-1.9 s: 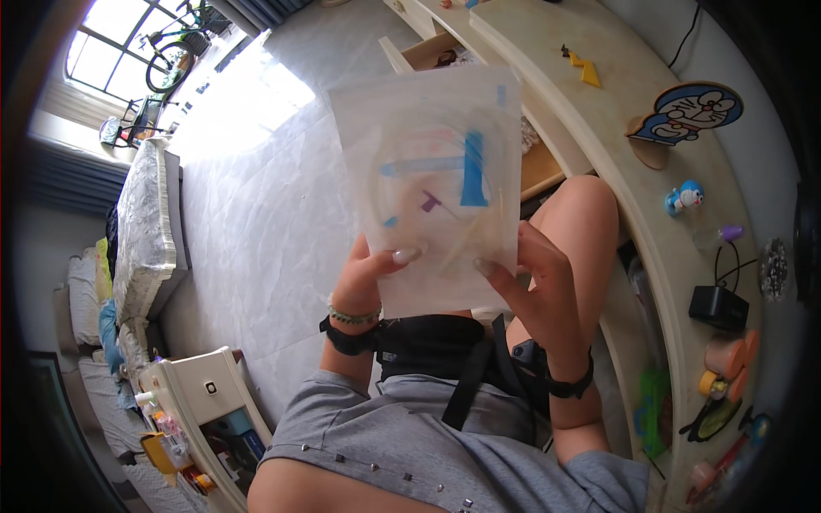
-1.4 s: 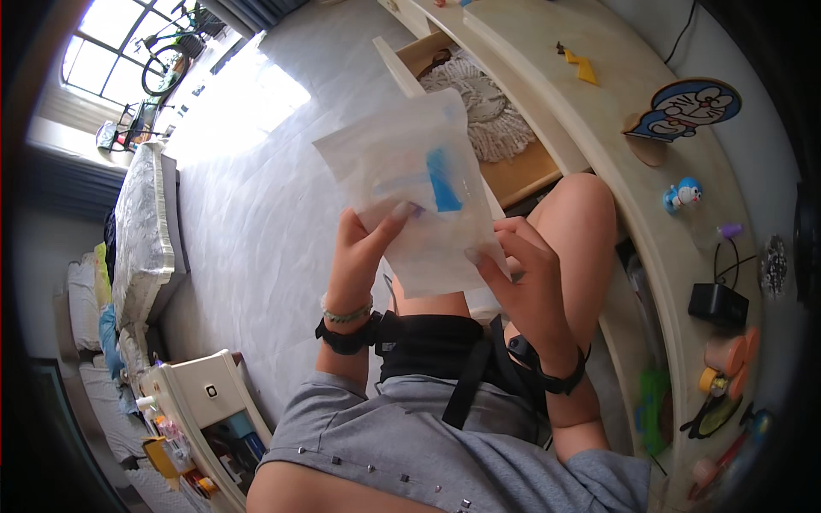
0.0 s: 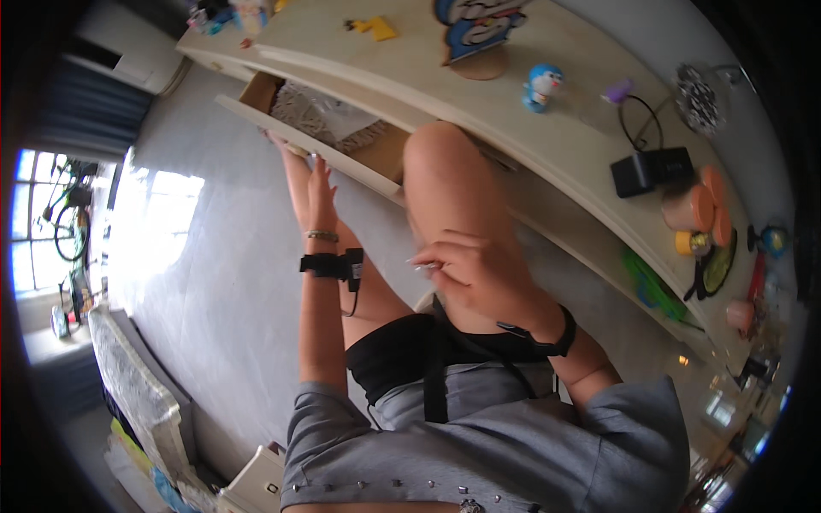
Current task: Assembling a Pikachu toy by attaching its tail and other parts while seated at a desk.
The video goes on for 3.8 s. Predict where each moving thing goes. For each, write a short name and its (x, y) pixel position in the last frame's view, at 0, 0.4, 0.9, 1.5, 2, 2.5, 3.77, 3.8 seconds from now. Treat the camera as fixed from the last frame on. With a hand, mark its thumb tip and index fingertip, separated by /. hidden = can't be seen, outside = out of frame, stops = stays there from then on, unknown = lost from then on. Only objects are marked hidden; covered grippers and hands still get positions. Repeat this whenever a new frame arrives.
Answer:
cream wooden drawer: (321, 141) (327, 114) stops
green and black cloth: (715, 267) (715, 267) (716, 249) (706, 272) (574, 348) (531, 326) (486, 132) (478, 128)
left hand: (320, 153)/(312, 151) (321, 129)/(340, 122) (317, 124)/(342, 119) (311, 133)/(337, 122) (512, 378)/(529, 319) (367, 337)/(403, 289) (348, 182)/(333, 175) (345, 189)/(327, 179)
right hand: (438, 271)/(424, 260) (665, 270)/(664, 254) (702, 260)/(715, 248) (692, 299)/(700, 296) (656, 348)/(633, 321) (641, 312)/(610, 283) (651, 69)/(612, 61) (643, 62)/(607, 57)

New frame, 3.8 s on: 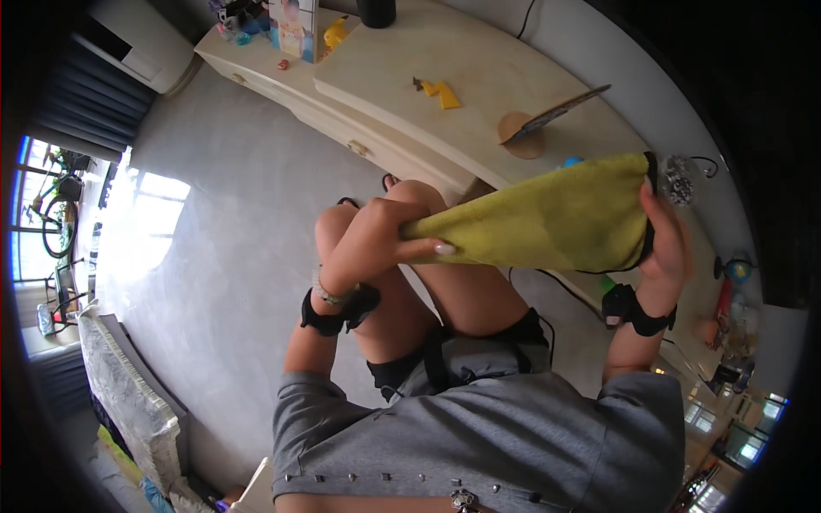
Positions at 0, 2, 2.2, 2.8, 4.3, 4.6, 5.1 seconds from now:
green and black cloth: (545, 218) (373, 202) (375, 224) (327, 212) (427, 173) (487, 208) (527, 232)
yellow lightning-shaped Pikachu tail: (439, 92) (439, 92) (439, 92) (427, 91) (456, 229) (498, 254) hidden
left hand: (445, 246)/(419, 232) (345, 237)/(310, 159) (359, 269)/(349, 179) (330, 214)/(327, 199) (439, 193)/(412, 152) (490, 235)/(443, 176) (575, 312)/(539, 226)
right hand: (648, 187)/(626, 174) (426, 185)/(403, 172) (391, 216)/(383, 199) (434, 127)/(443, 93) (506, 183)/(496, 152) (493, 240)/(476, 203) (557, 258)/(532, 229)

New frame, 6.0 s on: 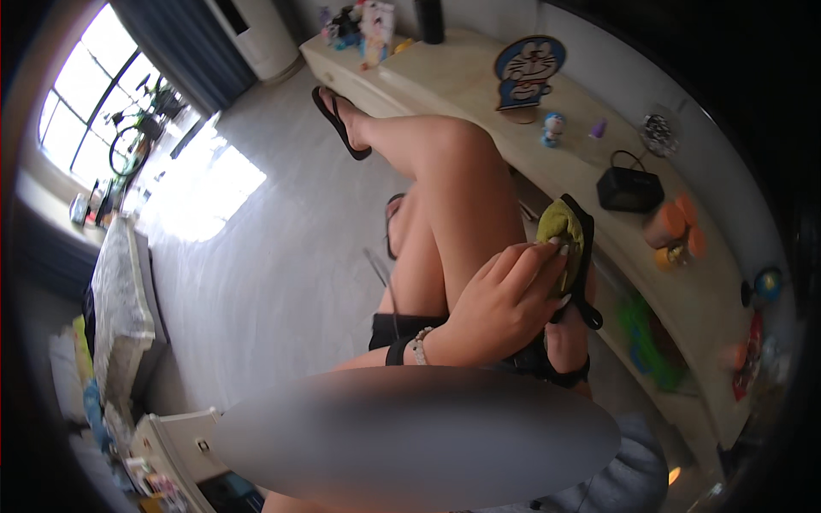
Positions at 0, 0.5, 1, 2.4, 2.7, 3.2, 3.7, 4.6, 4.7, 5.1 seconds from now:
green and black cloth: (566, 246) (520, 188) (494, 168) (506, 138) (502, 148) (504, 166) (553, 158) (613, 160) (578, 167) (557, 168)
yellow lightning-shaped Pikachu tail: hidden hidden (473, 117) (487, 119) (486, 139) (488, 155) (495, 138) (486, 133) (487, 135) (487, 150)
left hand: (552, 305)/(566, 252) (515, 220)/(503, 204) (433, 134)/(437, 151) (464, 134)/(464, 146) (477, 157)/(472, 171) (476, 169)/(476, 178) (478, 166)/(483, 168) (476, 163)/(473, 163) (474, 164)/(471, 164) (470, 178)/(471, 174)
right hand: (589, 264)/(569, 237) (540, 182)/(526, 174) (497, 166)/(492, 167) (509, 154)/(511, 147) (491, 166)/(507, 139) (489, 182)/(501, 160) (549, 157)/(566, 150) (616, 171)/(630, 155) (589, 183)/(589, 160) (567, 185)/(557, 163)

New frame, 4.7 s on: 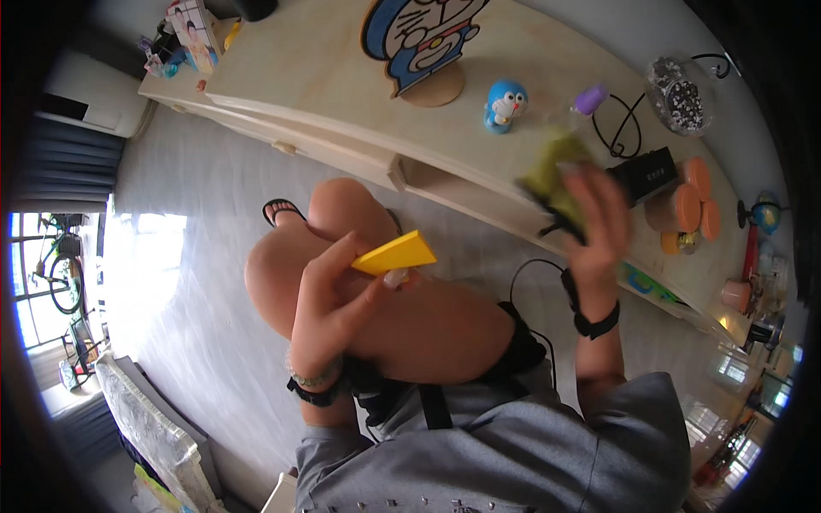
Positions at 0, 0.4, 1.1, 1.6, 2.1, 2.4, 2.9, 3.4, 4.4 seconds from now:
green and black cloth: (558, 183) (516, 166) (508, 138) (526, 152) stops
yellow lightning-shaped Pikachu tail: (395, 255) (410, 275) (435, 280) (400, 264) (392, 187) (399, 196) (420, 170) (412, 191) (365, 354)
yellow Pikachu figure: (232, 35) (232, 35) (232, 35) (232, 35) (232, 35) (232, 35) (242, 33) (222, 57) (125, 348)
left hand: (393, 273)/(387, 264) (395, 289)/(392, 276) (417, 296)/(418, 276) (390, 287)/(385, 260) (210, 73)/(205, 58) (238, 46)/(242, 17) (246, 54)/(254, 42) (232, 73)/(240, 54) (139, 332)/(170, 234)
right hand: (577, 202)/(577, 174) (536, 185)/(515, 160) (524, 157)/(512, 119) (425, 263)/(428, 224) (402, 182)/(418, 180) (406, 187)/(422, 188) (423, 148)/(435, 163) (410, 166)/(422, 181) (375, 342)/(366, 311)

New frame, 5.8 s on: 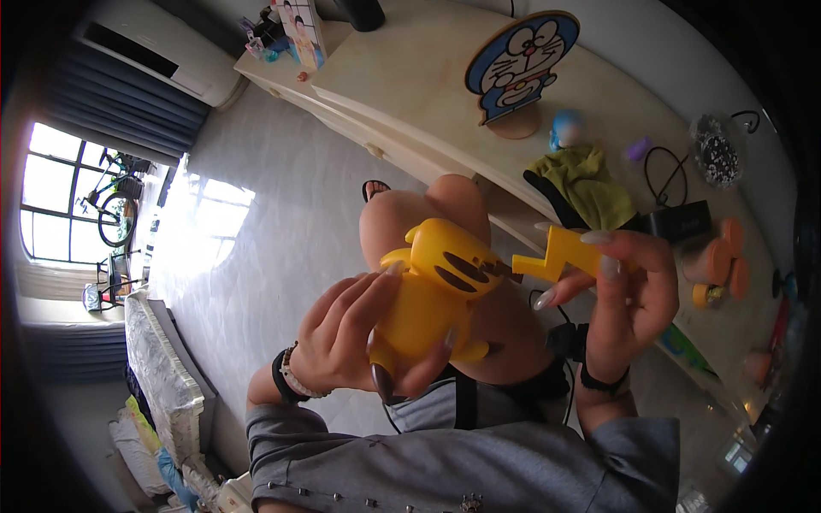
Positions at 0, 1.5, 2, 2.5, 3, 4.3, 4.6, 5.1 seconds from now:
yellow lightning-shaped Pikachu tail: (561, 258) (572, 349) (558, 301) (526, 387) (497, 414) (495, 418) (504, 395) (479, 420)
yellow Pikachu figure: (434, 301) (442, 344) (402, 299) (395, 299) (399, 300) (422, 312) (414, 301) (421, 299)
small orange Eevee figure: hidden hidden (378, 380) (341, 347) (346, 355) (386, 395) (386, 379) (380, 369)
left hand: (419, 331)/(456, 328) (448, 360)/(459, 370) (343, 287)/(367, 217) (324, 266)/(375, 204) (297, 280)/(363, 200) (351, 322)/(350, 232) (354, 305)/(351, 216) (354, 278)/(385, 211)
right hand: (609, 259)/(605, 236) (507, 340)/(564, 302) (492, 308)/(541, 260) (477, 355)/(488, 350) (473, 375)/(484, 369) (480, 378)/(486, 351) (467, 359)/(491, 335) (475, 369)/(490, 323)

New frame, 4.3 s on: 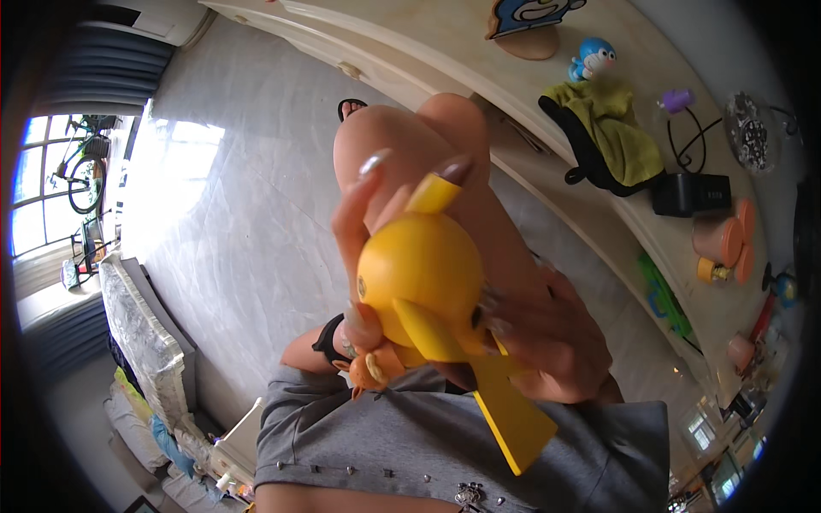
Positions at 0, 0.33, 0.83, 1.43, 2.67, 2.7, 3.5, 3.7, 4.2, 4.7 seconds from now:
yellow lightning-shaped Pikachu tail: (509, 410) (526, 389) (491, 414) (414, 404) (445, 324) (443, 322) (426, 316) stops
yellow Pikachu figure: (423, 282) (415, 268) (424, 263) (459, 258) (404, 230) (404, 232) (493, 182) (437, 175) (410, 157) (351, 28)
small orange Eevee figure: (369, 369) (369, 350) (360, 336) (371, 288) (332, 267) (329, 268) (439, 324) (445, 313) (464, 274) (491, 218)
left hand: (317, 310)/(316, 162) (321, 282)/(318, 140) (320, 234)/(365, 132) (383, 196)/(465, 146) (314, 217)/(392, 120) (303, 217)/(386, 116) (467, 153)/(439, 59) (410, 142)/(385, 56) (380, 129)/(348, 73) outside
right hand: (490, 359)/(502, 329) (478, 339)/(516, 314) (483, 347)/(510, 292) (492, 327)/(503, 327) (466, 357)/(470, 318) (464, 359)/(463, 321) (494, 323)/(498, 276) (445, 342)/(437, 327) (436, 341)/(429, 334) (513, 238)/(508, 191)

